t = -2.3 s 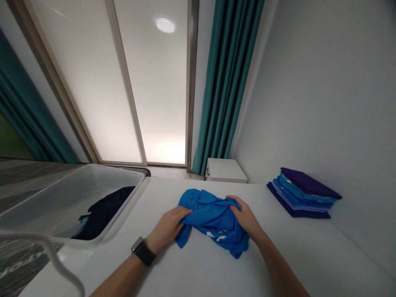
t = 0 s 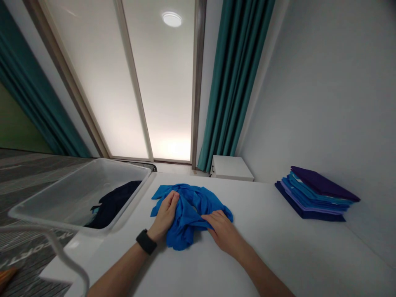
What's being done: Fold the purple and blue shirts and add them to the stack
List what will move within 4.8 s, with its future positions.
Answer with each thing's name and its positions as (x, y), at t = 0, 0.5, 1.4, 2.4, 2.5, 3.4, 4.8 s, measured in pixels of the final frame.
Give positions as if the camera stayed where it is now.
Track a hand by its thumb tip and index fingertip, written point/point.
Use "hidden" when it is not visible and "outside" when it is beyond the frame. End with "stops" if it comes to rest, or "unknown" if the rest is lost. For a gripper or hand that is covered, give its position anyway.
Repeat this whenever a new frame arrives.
blue T-shirt with logos: (191, 211) (211, 219) (207, 211) (202, 205) (201, 203) (203, 214) (215, 215)
left hand: (177, 193)/(179, 202) (188, 219)/(199, 207) (189, 211)/(195, 210) (175, 199)/(181, 199) (166, 194)/(172, 194) (194, 208)/(195, 206) (190, 207)/(195, 207)
right hand: (209, 229)/(199, 217) (244, 203)/(238, 197) (215, 215)/(210, 213) (238, 212)/(229, 201) (242, 211)/(233, 200) (212, 222)/(209, 197) (244, 196)/(241, 198)

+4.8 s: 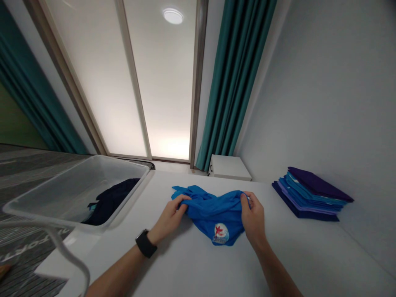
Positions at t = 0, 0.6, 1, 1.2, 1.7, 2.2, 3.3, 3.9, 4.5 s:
blue T-shirt with logos: (213, 213) (204, 217) (206, 217) (204, 218) (203, 216) (203, 216) (200, 217) (201, 216) (205, 234)
left hand: (187, 204)/(192, 205) (194, 211)/(194, 213) (178, 210)/(185, 206) (179, 198)/(179, 203) (175, 203)/(179, 203) (173, 188)/(170, 200) (187, 202)/(188, 207) (170, 188)/(172, 186) (180, 201)/(173, 200)
right hand: (241, 194)/(238, 197) (208, 219)/(198, 206) (235, 204)/(230, 201) (232, 203)/(232, 207) (234, 196)/(239, 207) (225, 206)/(232, 219) (211, 207)/(205, 203) (229, 204)/(224, 196) (187, 198)/(178, 197)

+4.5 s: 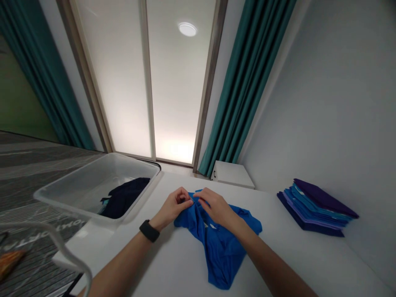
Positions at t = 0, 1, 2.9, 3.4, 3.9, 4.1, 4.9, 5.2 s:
blue T-shirt with logos: (218, 235) (224, 222) (215, 220) (220, 162) (211, 187) (210, 185) (206, 172) (207, 188)
left hand: (195, 202)/(187, 200) (217, 232)/(209, 237) (200, 200)/(199, 216) (199, 140)/(198, 131) (197, 191)/(202, 184) (202, 188)/(205, 181) unknown
right hand: (200, 200)/(192, 198) (218, 176)/(219, 174) (236, 207)/(232, 213) (259, 146)/(250, 142) (227, 200)/(224, 195) (224, 195)/(222, 187) (232, 174)/(225, 173) (237, 200)/(231, 199)

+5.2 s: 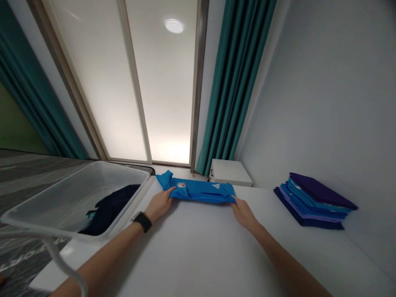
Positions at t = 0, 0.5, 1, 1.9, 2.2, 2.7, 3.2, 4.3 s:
blue T-shirt with logos: (200, 191) (201, 224) (205, 224) (207, 231) (215, 233) (204, 234) (208, 234) (211, 234)
left hand: (172, 196)/(176, 187) (157, 241)/(167, 230) (194, 214)/(197, 202) (190, 225)/(192, 209) (195, 216)/(196, 203) (193, 213)/(192, 199) (179, 202)/(179, 192) (182, 187)/(179, 180)
right hand: (232, 201)/(226, 201) (253, 259)/(237, 252) (221, 218)/(217, 206) (227, 233)/(229, 214) (238, 233)/(243, 217) (204, 218)/(203, 204) (206, 219)/(207, 205) (211, 226)/(209, 211)

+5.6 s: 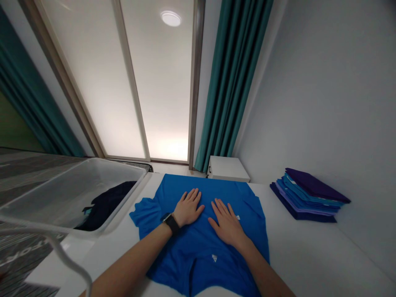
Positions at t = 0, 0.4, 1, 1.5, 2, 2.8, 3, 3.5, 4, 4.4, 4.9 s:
left hand: (203, 204)/(201, 192) (203, 207)/(203, 194) (203, 206)/(203, 194) (225, 192)/(226, 184) (227, 193)/(226, 185) (227, 194)/(226, 186) (227, 193)/(227, 185) (227, 193)/(226, 185) (227, 193)/(226, 185) (214, 189)/(213, 181) (177, 184)/(176, 177)
right hand: (209, 217)/(212, 202) (215, 213)/(217, 200) (235, 207)/(239, 197) (235, 207)/(239, 197) (234, 198)/(237, 192) (239, 191)/(245, 185) (240, 192)/(243, 185) (241, 188)/(248, 183) (229, 195)/(233, 186) stops

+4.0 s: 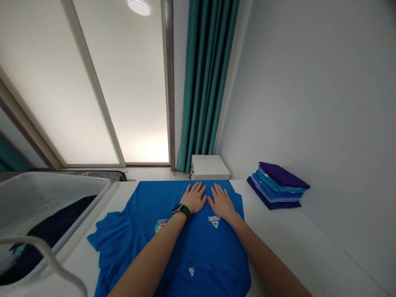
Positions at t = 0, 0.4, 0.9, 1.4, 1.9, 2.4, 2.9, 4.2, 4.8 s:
left hand: (207, 195)/(206, 186) (193, 193)/(192, 184) (152, 193)/(151, 184) (152, 193)/(149, 184) (175, 215)/(176, 201) (174, 209)/(175, 196) (180, 241)/(180, 219) (165, 288)/(177, 265) outside
right hand: (210, 196)/(213, 186) (209, 197)/(212, 187) (209, 198)/(212, 188) (193, 214)/(194, 200) (189, 224)/(192, 206) (187, 226)/(190, 207) (190, 249)/(193, 223) (230, 282)/(224, 276) (231, 289)/(225, 295)

